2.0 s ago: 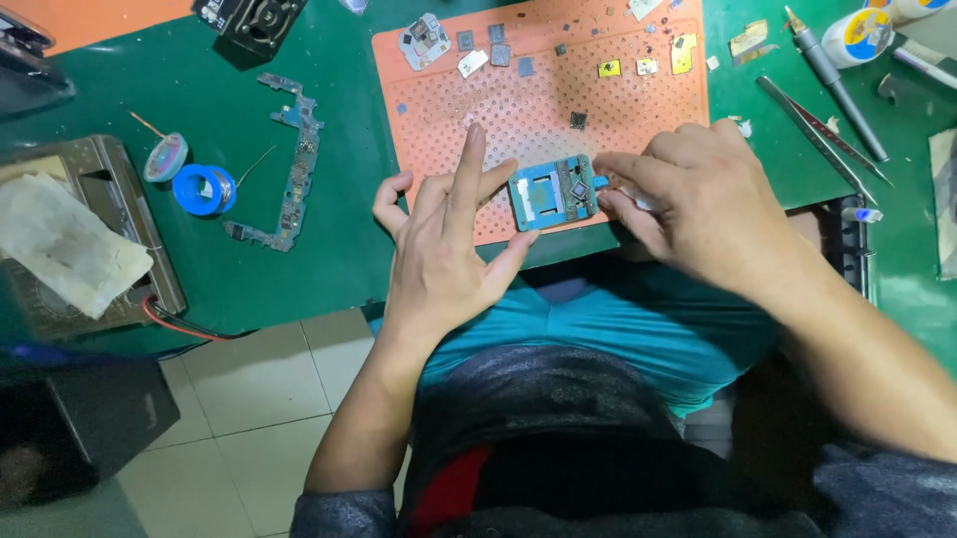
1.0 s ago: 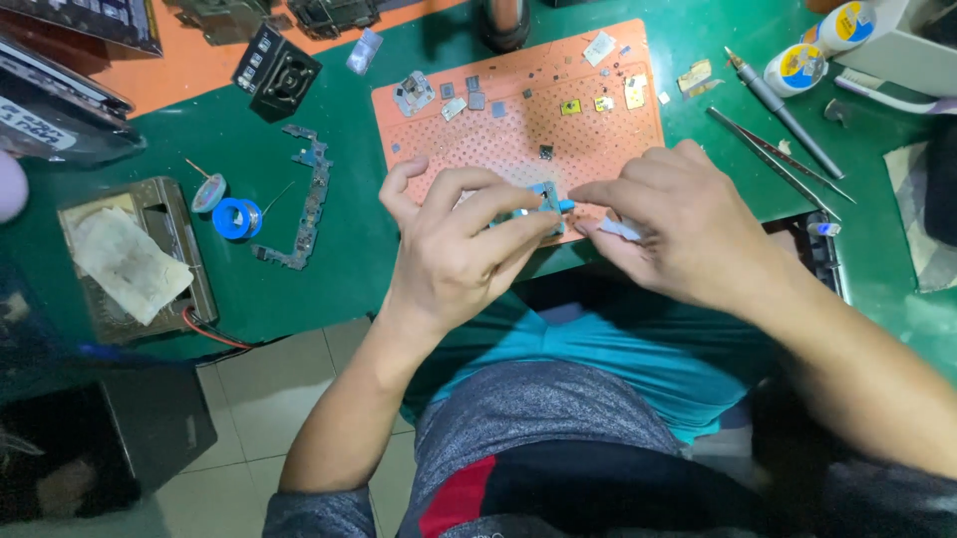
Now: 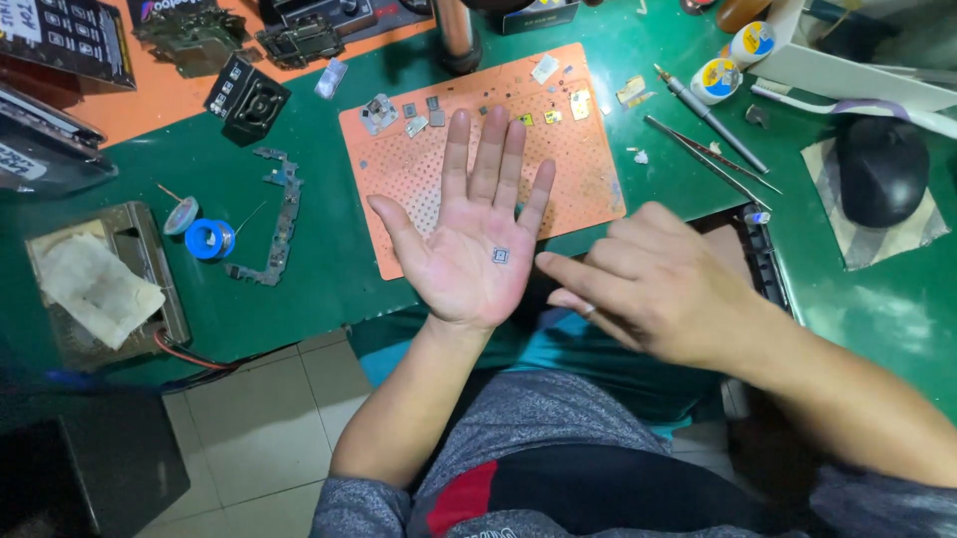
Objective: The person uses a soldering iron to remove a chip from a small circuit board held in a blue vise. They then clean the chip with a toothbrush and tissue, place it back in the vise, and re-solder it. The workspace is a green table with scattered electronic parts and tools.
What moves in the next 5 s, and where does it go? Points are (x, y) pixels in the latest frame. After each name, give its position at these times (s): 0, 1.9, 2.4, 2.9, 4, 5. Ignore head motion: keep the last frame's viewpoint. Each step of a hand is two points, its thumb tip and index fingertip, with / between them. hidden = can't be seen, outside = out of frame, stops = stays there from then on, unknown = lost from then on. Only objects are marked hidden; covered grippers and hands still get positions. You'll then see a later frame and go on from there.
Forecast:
small square chip: (501, 256) (480, 283) (486, 262) (469, 234) (450, 260) (420, 251)
purple and white toothbrush: (864, 108) hidden hidden hidden (522, 275) (508, 243)
left hand: (372, 199)/(462, 118) (346, 248)/(427, 156) (353, 221)/(429, 131) (328, 200)/(401, 100) (303, 263)/(339, 129) (268, 314)/(269, 158)

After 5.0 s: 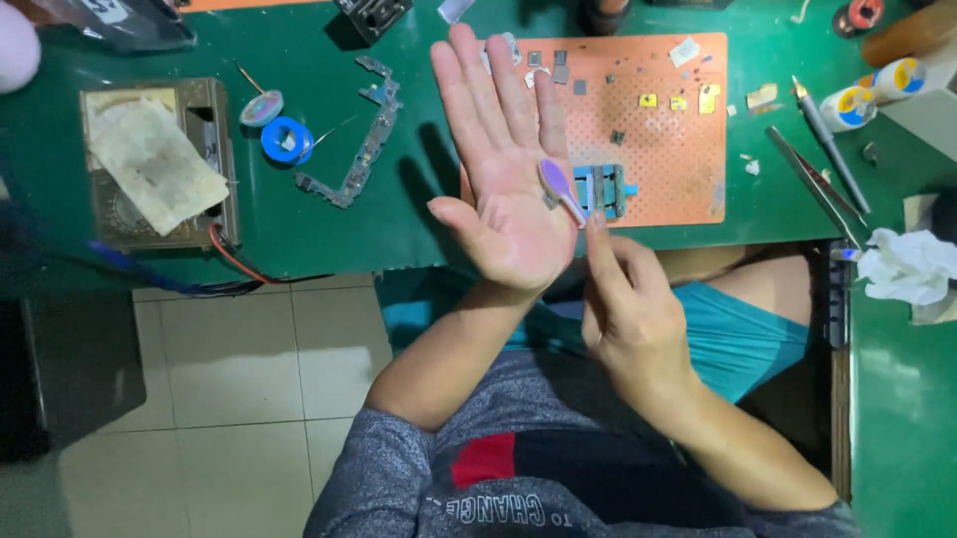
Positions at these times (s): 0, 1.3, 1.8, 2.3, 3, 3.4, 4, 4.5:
small square chip: (549, 199) hidden hidden (521, 221) (520, 215) (520, 212) (524, 216) hidden
purple and white toothbrush: (582, 221) (561, 256) (570, 230) (618, 252) (588, 267) (942, 198) outside outside
crumpled white tissue: (908, 266) (908, 266) (908, 266) (908, 266) (908, 266) (908, 266) (892, 252) (645, 237)
left hand: (424, 219)/(431, 57) (383, 186)/(424, 55) (427, 180)/(504, 64) (389, 181)/(471, 56) (424, 173)/(511, 65) (391, 174)/(469, 60) (400, 168)/(488, 63) (515, 170)/(627, 59)
right hand: (595, 283)/(588, 227) (586, 312)/(575, 258) (556, 250)/(553, 229) (612, 285)/(624, 207) (595, 297)/(592, 249) (944, 227)/outside (876, 267)/(886, 232) (667, 263)/(668, 239)

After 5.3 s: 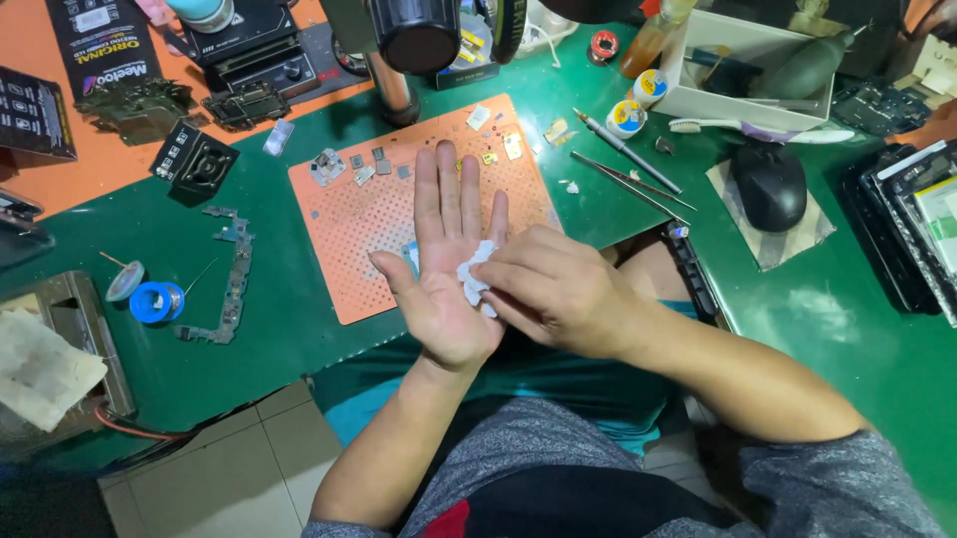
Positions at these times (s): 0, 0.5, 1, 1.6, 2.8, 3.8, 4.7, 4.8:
small square chip: hidden hidden hidden hidden (490, 270) (506, 316) (501, 297) (502, 301)
crumpled white tissue: (477, 275) (489, 283) (485, 299) (491, 300) (507, 270) (546, 336) (514, 270) (515, 274)
left hand: (374, 260)/(429, 155) (389, 262)/(451, 167) (388, 266)/(459, 183) (410, 252)/(469, 190) (486, 280)/(474, 259) (499, 322)/(506, 297) (503, 310)/(498, 283) (511, 315)/(496, 289)
right hand: (481, 299)/(475, 278) (491, 298)/(488, 283) (493, 312)/(483, 298) (491, 299)/(472, 293) (514, 253)/(495, 223) (517, 332)/(515, 318) (524, 312)/(506, 287) (531, 320)/(511, 294)

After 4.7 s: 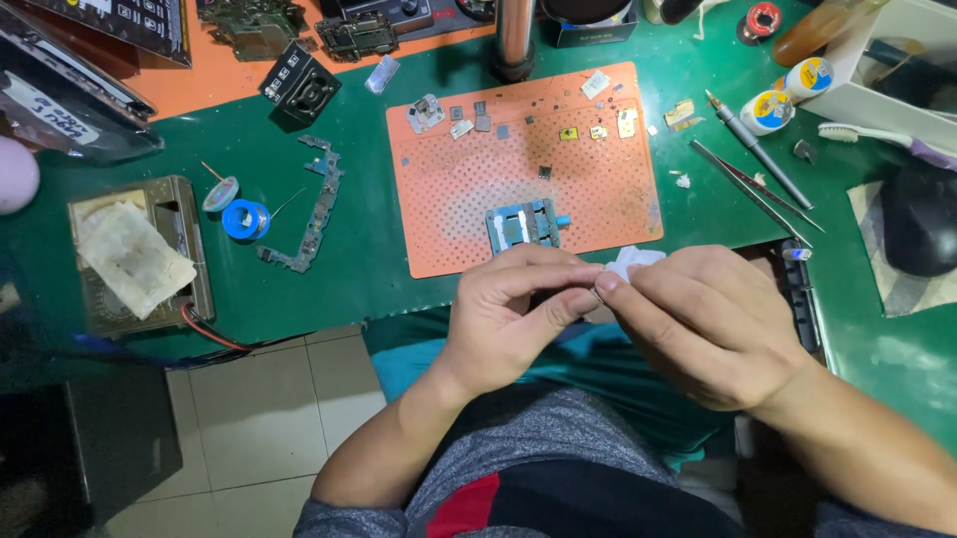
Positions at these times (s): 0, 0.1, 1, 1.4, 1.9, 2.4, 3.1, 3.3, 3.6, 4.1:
small blue vise: (525, 227) (525, 227) (525, 227) (525, 227) (525, 227) (525, 227) (525, 227) (525, 227) (525, 227) (503, 242)
small square chip: (597, 291) (598, 296) (588, 301) (594, 306) (602, 302) (601, 306) (504, 293) (443, 267) (446, 256) hidden
crumpled white tissue: (631, 267) (632, 272) (624, 295) (622, 292) (647, 338) (648, 341) (615, 344) (588, 290) (589, 267) (608, 345)
left hand: (592, 304)/(594, 275) (601, 312)/(592, 281) (583, 314)/(582, 286) (585, 320)/(589, 288) (594, 319)/(591, 284) (591, 322)/(591, 290) (495, 295)/(496, 289) (437, 272)/(442, 265) (435, 265)/(438, 252) (514, 280)/(489, 216)
right hand: (624, 313)/(610, 283) (630, 324)/(614, 291) (610, 300)/(625, 277) (610, 313)/(612, 289) (616, 307)/(604, 315) (619, 304)/(602, 316) (588, 319)/(584, 300) (580, 297)/(578, 255) (583, 278)/(589, 252) (606, 348)/(603, 339)

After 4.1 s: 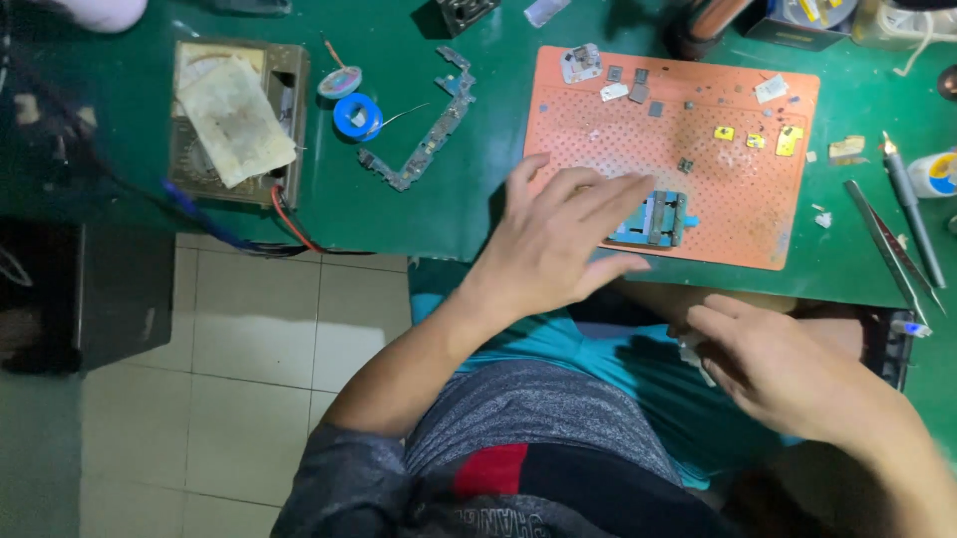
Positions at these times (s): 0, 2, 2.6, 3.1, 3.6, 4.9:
small blue vise: (648, 218) (273, 120) (263, 112) (598, 150) (692, 164) (676, 154)
small dark square chip: (685, 166) (685, 166) (685, 166) (682, 160) (693, 190) (648, 183)
crumpled white tissue: (695, 354) outside (948, 362) stops
left hand: (636, 261)/(644, 186) (432, 202)/(428, 196) (310, 132)/(219, 67) (594, 196)/(596, 95) (652, 225)/(734, 114) (654, 167)/(677, 133)
right hand: (695, 357)/(694, 347) (949, 377)/(933, 371) (759, 211)/(766, 205) (692, 164)/(700, 164) (700, 196)/(704, 190) (649, 188)/(660, 181)

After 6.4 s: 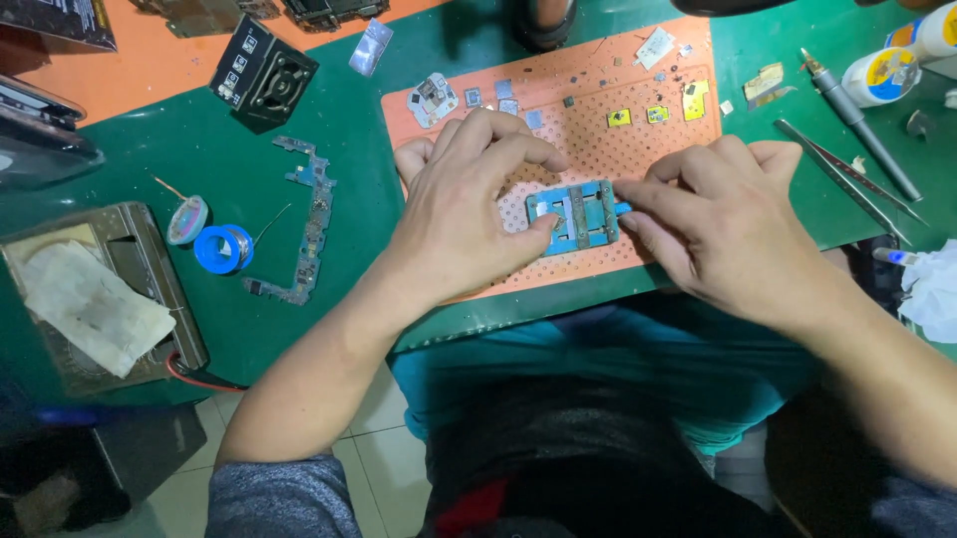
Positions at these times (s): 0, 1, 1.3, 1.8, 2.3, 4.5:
small blue vise: (573, 218) (572, 218) (573, 218) (582, 225) (583, 235) (576, 208)
small dark square chip: (556, 221) (556, 219) (556, 219) (565, 228) (568, 239) (575, 223)
left hand: (552, 225)/(563, 171) (559, 220)/(555, 168) (556, 218)/(553, 151) (540, 176)/(562, 120) (559, 289)/(577, 177) (548, 245)/(571, 103)
right hand: (623, 218)/(619, 189) (624, 209)/(613, 193) (625, 198)/(618, 197) (753, 280)/(802, 298) outside outside

